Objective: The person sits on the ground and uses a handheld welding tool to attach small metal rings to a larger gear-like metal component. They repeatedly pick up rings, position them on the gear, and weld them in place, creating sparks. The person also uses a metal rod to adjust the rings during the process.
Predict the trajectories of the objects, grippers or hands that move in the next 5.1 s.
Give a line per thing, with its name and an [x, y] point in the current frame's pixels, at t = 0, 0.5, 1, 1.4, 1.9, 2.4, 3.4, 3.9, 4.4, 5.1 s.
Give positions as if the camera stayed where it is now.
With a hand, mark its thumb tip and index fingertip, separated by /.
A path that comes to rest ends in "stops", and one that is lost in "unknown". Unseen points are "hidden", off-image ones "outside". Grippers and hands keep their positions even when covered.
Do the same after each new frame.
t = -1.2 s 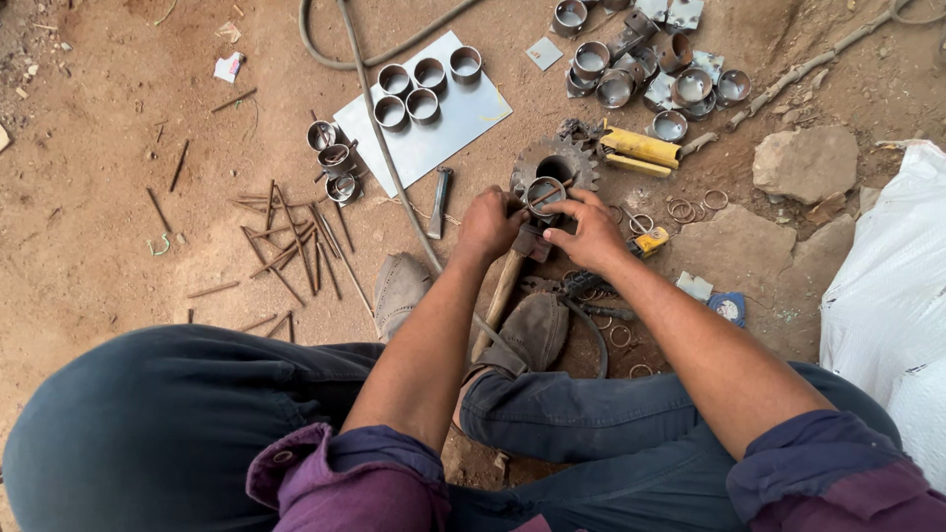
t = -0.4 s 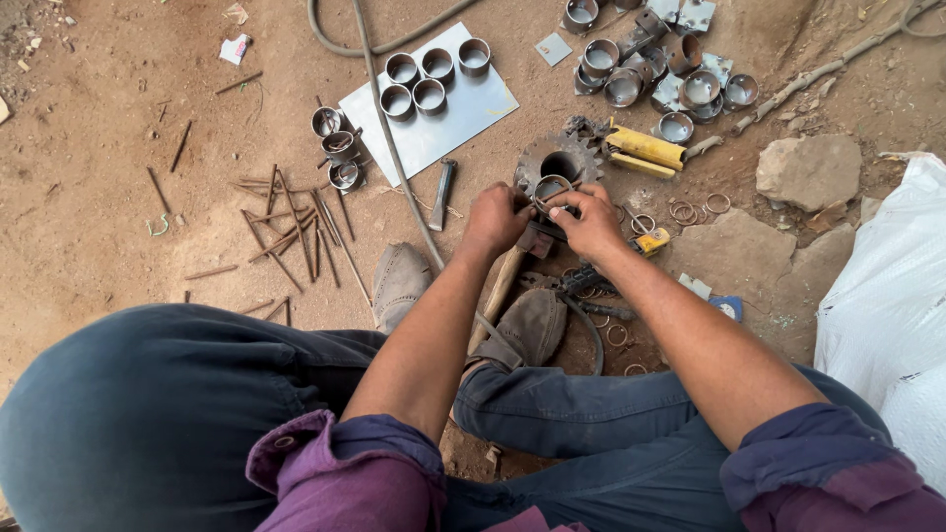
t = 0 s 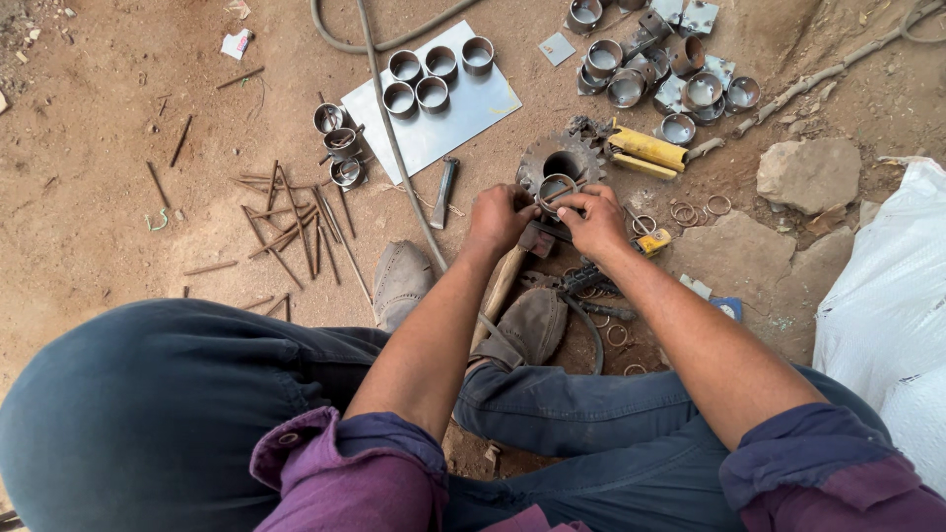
yellow and black welding electrode holder: [594, 270] [594, 270] [594, 270] [594, 270] [594, 270] [594, 270] [594, 270] [594, 270] [594, 270] [655, 265]
left hand: [536, 212]/[528, 204] [534, 209]/[527, 200] [532, 206]/[524, 193] [530, 203]/[522, 198] [530, 205]/[524, 200] [530, 205]/[525, 199] [527, 204]/[523, 196] [527, 210]/[522, 193] [544, 71]/[528, 42] [542, 279]/[532, 277]
right hand: [559, 214]/[557, 207] [557, 216]/[551, 205] [554, 224]/[549, 202] [551, 220]/[550, 203] [546, 211]/[551, 206] [548, 212]/[548, 204] [543, 213]/[545, 208] [549, 208]/[548, 203] [654, 217]/[677, 240] [633, 251]/[627, 255]

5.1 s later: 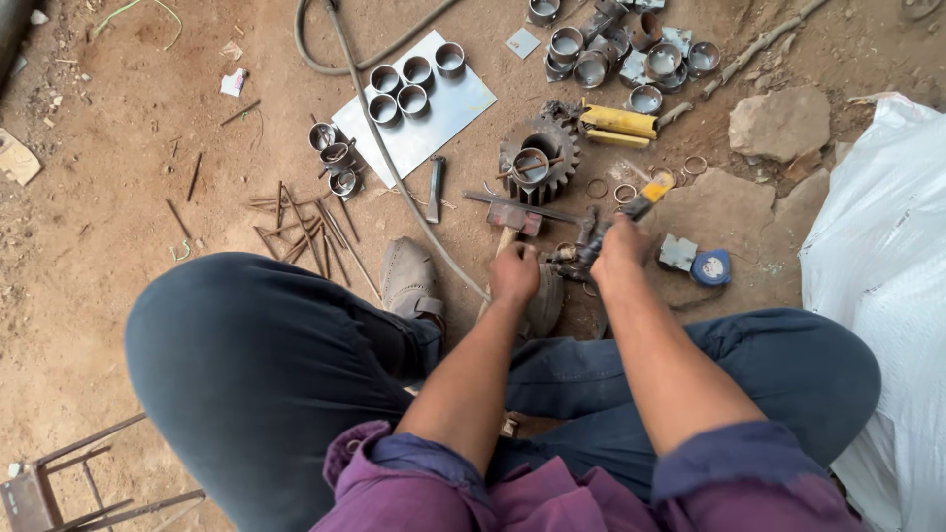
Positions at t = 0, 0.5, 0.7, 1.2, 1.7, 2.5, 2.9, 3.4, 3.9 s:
yellow and black welding electrode holder: [633, 211] [601, 193] [601, 187] [593, 177] [564, 174] stops
left hand: [536, 248]/[527, 248] [594, 209]/[621, 223] [606, 224]/[623, 231] [581, 214]/[620, 226] [530, 208]/[600, 216] [538, 207]/[596, 217] [547, 208]/[598, 222] [549, 209]/[600, 226] [540, 209]/[598, 222]
right hand: [621, 209]/[617, 215] [618, 214]/[624, 218] [606, 219]/[623, 204] [578, 214]/[603, 201] [551, 219]/[582, 195] [555, 222]/[581, 201] [559, 216]/[587, 197] [564, 216]/[588, 201] [556, 218]/[580, 203]

